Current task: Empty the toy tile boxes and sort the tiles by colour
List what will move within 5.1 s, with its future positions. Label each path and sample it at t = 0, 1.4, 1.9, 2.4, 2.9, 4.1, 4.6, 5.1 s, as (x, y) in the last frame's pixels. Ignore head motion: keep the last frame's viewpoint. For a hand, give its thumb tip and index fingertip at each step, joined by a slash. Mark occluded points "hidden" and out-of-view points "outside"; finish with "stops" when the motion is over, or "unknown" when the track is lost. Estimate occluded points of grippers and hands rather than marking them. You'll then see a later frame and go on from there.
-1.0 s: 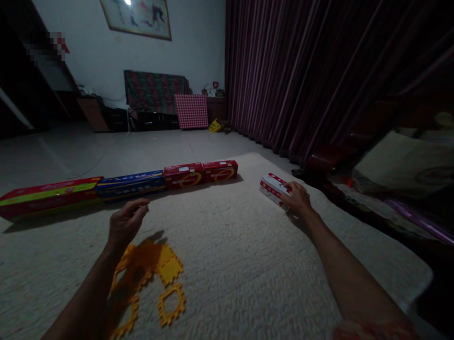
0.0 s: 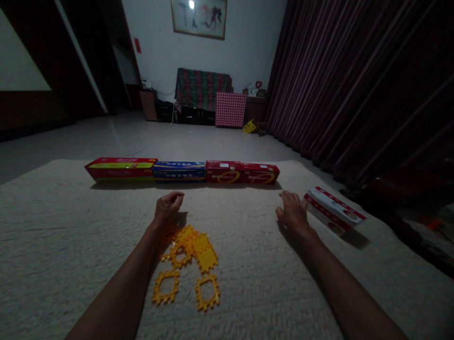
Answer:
red box with gold swirl: (260, 174) (265, 180) (229, 207) (224, 209) (222, 210) (222, 209) (227, 208) (226, 208)
left hand: (182, 198)/(184, 197) (183, 194)/(184, 194) (202, 205)/(205, 194) (204, 207)/(206, 199) (203, 209)/(205, 198) (206, 209)/(210, 192) (206, 210)/(209, 189) (203, 192)/(205, 197)
right hand: (282, 206)/(279, 194) (250, 184)/(255, 172) (221, 215)/(214, 196) (243, 208)/(237, 197) (237, 213)/(234, 200) (239, 199)/(235, 197) (244, 192)/(247, 186) (240, 204)/(251, 179)

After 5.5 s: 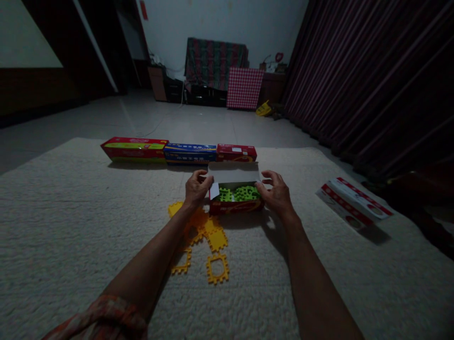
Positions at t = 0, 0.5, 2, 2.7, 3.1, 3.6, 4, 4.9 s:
red box with gold swirl: (236, 197) (239, 198) (236, 197) (226, 183) (223, 184) (217, 188) (211, 185) (205, 184)
bunch of green toy tiles: (238, 195) (239, 195) (236, 196) (224, 188) (219, 191) (211, 199) (203, 203) (187, 218)
left hand: (212, 177)/(209, 175) (218, 183)/(218, 180) (209, 186)/(210, 184) (197, 177)/(200, 167) (193, 178)/(197, 169) (189, 178)/(188, 177) (183, 177)/(184, 180) (174, 175)/(176, 175)
right hand: (256, 183)/(261, 173) (269, 183)/(259, 179) (264, 193)/(257, 182) (254, 186)/(251, 171) (248, 188)/(247, 176) (241, 183)/(242, 186) (237, 187)/(237, 187) (232, 183)/(234, 187)

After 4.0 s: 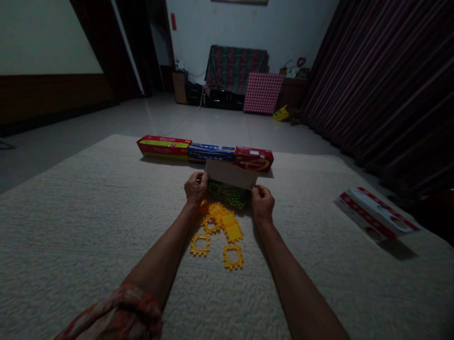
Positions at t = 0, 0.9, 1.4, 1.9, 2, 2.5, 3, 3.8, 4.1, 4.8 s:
red box with gold swirl: (230, 183) (225, 181) (250, 176) (274, 207) (274, 207) (280, 214) (281, 214) (279, 211) (278, 210) (277, 214)
bunch of green toy tiles: (228, 195) (216, 205) stops
left hand: (205, 173)/(205, 176) (199, 171)/(199, 172) (223, 161)/(222, 163) (247, 187)/(246, 191) (248, 188)/(248, 191) (255, 193)/(253, 196) (245, 183)/(248, 184) (255, 198)/(253, 174) (250, 194)/(255, 187) (255, 204)/(261, 198)
right hand: (255, 187)/(254, 187) (251, 182)/(251, 186) (278, 173)/(277, 173) (302, 200)/(299, 201) (303, 201)/(300, 202) (312, 206)/(307, 208) (333, 201)/(326, 200) (307, 209)/(313, 193) (309, 208)/(310, 192) (307, 208)/(307, 205)

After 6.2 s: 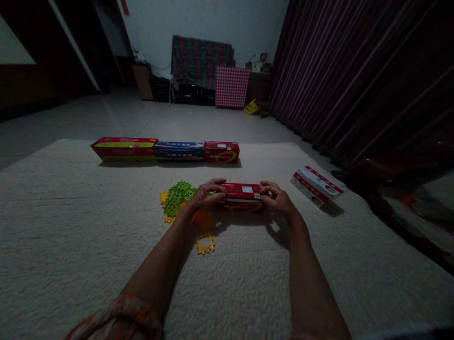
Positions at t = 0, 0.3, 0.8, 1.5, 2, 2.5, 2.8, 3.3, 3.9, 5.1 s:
red box with gold swirl: (240, 196) (238, 197) (256, 183) (265, 161) (263, 156) stops
red box with gold swirl: (221, 152) (221, 152) (221, 152) (221, 152) (221, 152) (222, 151) (221, 152) (222, 173) (168, 242) (179, 217)
left hand: (226, 196)/(225, 196) (226, 197)/(225, 198) (203, 166)/(204, 167) (198, 166)/(200, 166) (196, 167)/(198, 168) (195, 166)/(197, 167) (196, 166)/(198, 167) (209, 172)/(211, 162) (160, 229)/(165, 200) (172, 218)/(176, 196)
right hand: (261, 198)/(261, 195) (252, 204)/(253, 198) (269, 185)/(268, 180) (270, 166)/(273, 158) (263, 160)/(265, 150) (230, 157)/(224, 143) (231, 160)/(228, 147) (238, 184)/(237, 165) (202, 238)/(196, 208) (207, 222)/(200, 198)

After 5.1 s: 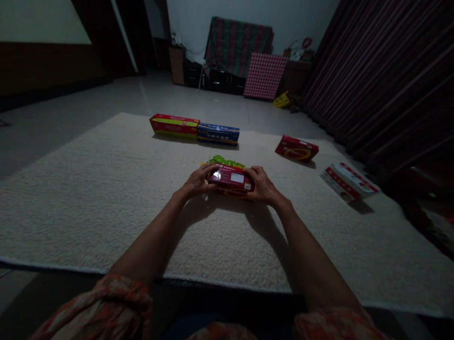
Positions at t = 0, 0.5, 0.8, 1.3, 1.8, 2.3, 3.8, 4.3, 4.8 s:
left hand: (215, 185)/(220, 168) (215, 181)/(217, 167) (217, 179)/(217, 169) (216, 182)/(222, 167) (216, 183)/(223, 168) (218, 180)/(224, 169) (219, 174)/(224, 151) (216, 160)/(212, 149) (225, 173)/(225, 165)
right hand: (244, 193)/(240, 172) (242, 191)/(238, 171) (246, 186)/(242, 172) (247, 188)/(239, 172) (246, 188)/(239, 173) (247, 184)/(241, 175) (256, 161)/(257, 155) (262, 154)/(260, 154) (248, 176)/(246, 168)

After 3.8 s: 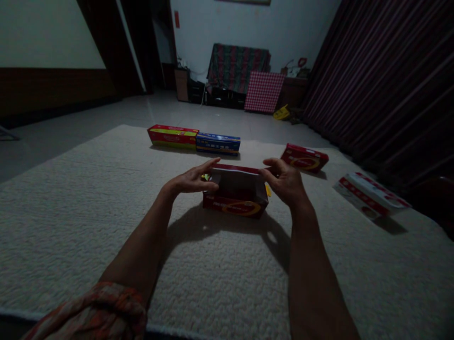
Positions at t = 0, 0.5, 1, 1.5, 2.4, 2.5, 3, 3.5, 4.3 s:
red box with gold swirl: (236, 194) (237, 195) (236, 197) (237, 196) (236, 197) (235, 197) (236, 192) (230, 167) (220, 165)
bunch of red toy tiles: hidden (236, 197) (235, 198) (235, 198) (235, 198) (235, 198) (236, 196) (228, 176) (219, 179)
left hand: (217, 186)/(222, 160) (215, 170)/(211, 159) (224, 185)/(224, 176) (207, 176)/(217, 170) (218, 184)/(214, 177) (214, 185)/(214, 176) (209, 179)/(215, 171) (203, 164)/(208, 155) (192, 164)/(193, 157)
right hand: (260, 170)/(261, 163) (266, 163)/(264, 163) (250, 188)/(249, 179) (272, 189)/(266, 184) (259, 192)/(262, 182) (263, 191)/(261, 182) (265, 187)/(262, 174) (254, 175)/(255, 158) (244, 172)/(244, 162)

